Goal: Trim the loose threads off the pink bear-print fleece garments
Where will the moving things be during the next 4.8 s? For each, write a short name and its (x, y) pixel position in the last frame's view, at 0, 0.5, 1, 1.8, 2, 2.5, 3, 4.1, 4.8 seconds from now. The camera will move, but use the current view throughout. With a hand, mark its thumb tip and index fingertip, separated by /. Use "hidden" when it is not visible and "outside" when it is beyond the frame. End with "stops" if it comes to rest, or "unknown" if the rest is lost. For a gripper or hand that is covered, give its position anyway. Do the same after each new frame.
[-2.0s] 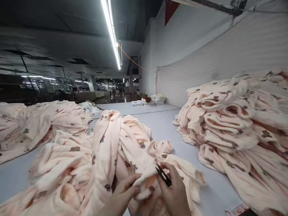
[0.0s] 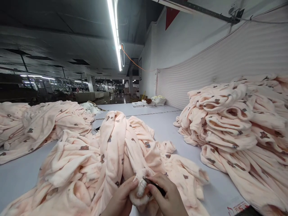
black thread snips: (155, 186) (154, 186) (150, 186) (158, 179) (150, 179) (158, 176) (147, 181) (155, 175) (170, 156)
pink bear-print fleece garment: (123, 151) (122, 150) (120, 146) (121, 148) (120, 149) (120, 150) (119, 149) (119, 145) (106, 154)
pink bear-print fleece garment: (145, 138) (145, 138) (145, 138) (145, 138) (145, 138) (145, 138) (145, 138) (145, 138) (148, 151)
left hand: (140, 180)/(147, 176) (142, 179)/(148, 182) (113, 154)/(114, 150) (142, 184)/(144, 175) (138, 189)/(141, 187) (137, 187)/(139, 182) (136, 176)/(141, 173) (134, 165)/(136, 169) unknown
right hand: (150, 187)/(144, 182) (151, 188)/(145, 181) (158, 195)/(151, 181) (154, 177)/(154, 168) (150, 184)/(144, 177) (155, 176)/(156, 176) (147, 183)/(143, 176) (151, 174)/(149, 168) (168, 154)/(165, 152)

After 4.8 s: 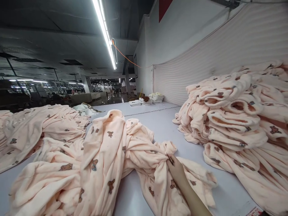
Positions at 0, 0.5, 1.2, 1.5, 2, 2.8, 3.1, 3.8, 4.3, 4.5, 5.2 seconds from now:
black thread snips: (171, 160) (174, 183) outside outside outside outside outside outside outside outside outside
pink bear-print fleece garment: (95, 167) (87, 173) stops
pink bear-print fleece garment: (146, 156) (146, 167) (144, 194) (139, 198) (138, 193) (138, 198) (140, 192) (141, 194) (140, 193) (141, 194) (139, 199)

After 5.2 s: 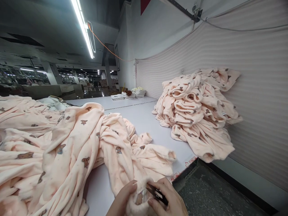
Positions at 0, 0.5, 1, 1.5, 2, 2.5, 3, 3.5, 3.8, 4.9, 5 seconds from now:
black thread snips: (157, 194) (165, 186) (157, 181) (154, 186) (152, 184) (152, 185) (151, 171) (146, 180) (147, 179) (172, 177) (168, 178)
pink bear-print fleece garment: (122, 161) (118, 159) (114, 157) stops
pink bear-print fleece garment: (156, 159) (156, 159) (153, 167) (146, 172) (147, 172) (146, 172) (143, 172) (143, 170) (143, 169) (141, 178) (141, 178)
right hand: (151, 197)/(147, 187) (159, 184)/(157, 182) (153, 178)/(152, 174) (147, 181)/(143, 182) (148, 183)/(144, 182) (146, 190)/(145, 178) (148, 171)/(148, 173) (145, 183)/(141, 174) (146, 182)/(142, 172) (164, 176)/(162, 178) (162, 175)/(158, 177)

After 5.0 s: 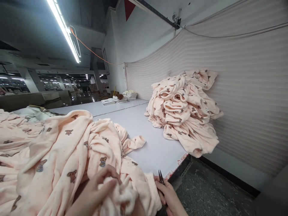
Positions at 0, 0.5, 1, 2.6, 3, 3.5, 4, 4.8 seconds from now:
black thread snips: (161, 179) (150, 198) (157, 192) (142, 190) (150, 202) (149, 147) (158, 173) (155, 175)
pink bear-print fleece garment: (134, 183) (134, 180) (136, 180) (131, 183) (114, 185) (108, 176) stops
pink bear-print fleece garment: (134, 143) (134, 143) (134, 143) (134, 143) (134, 143) (138, 158) (139, 165) (138, 171)
left hand: (117, 178)/(116, 181) (136, 195)/(138, 192) (124, 199)/(124, 190) (132, 203)/(140, 195) (90, 177)/(98, 169) unknown
right hand: (155, 177)/(152, 179) (144, 193)/(144, 186) (150, 190)/(148, 186) (138, 194)/(131, 186) (148, 208)/(146, 191) (145, 147)/(146, 147) (157, 178)/(153, 176) (152, 176)/(151, 177)

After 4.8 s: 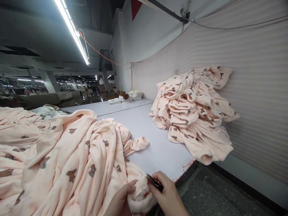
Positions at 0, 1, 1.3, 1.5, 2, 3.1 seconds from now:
black thread snips: (155, 182) (145, 143) (149, 150) (148, 163) (146, 170) (146, 175)
pink bear-print fleece garment: (136, 177) (130, 146) (130, 153) (127, 153) (124, 158) (123, 165)
right hand: (151, 183)/(151, 184) (143, 142)/(145, 140) (143, 148)/(143, 154) (141, 163)/(143, 165) (144, 172)/(139, 167) (143, 177)/(138, 173)

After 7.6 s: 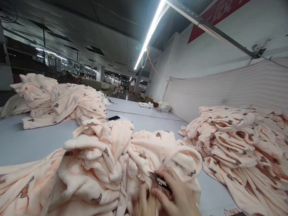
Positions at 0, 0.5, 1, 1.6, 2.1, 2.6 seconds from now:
black thread snips: (160, 181) (150, 176) (179, 179) (160, 170) (223, 183) (210, 172)
pink bear-print fleece garment: (155, 162) (159, 157) (158, 160) (157, 156) (164, 157) (172, 159)
right hand: (157, 186)/(153, 175) (158, 180)/(154, 181) (172, 171)/(169, 170) (154, 168)/(153, 163) (212, 174)/(205, 170) (199, 163)/(194, 166)

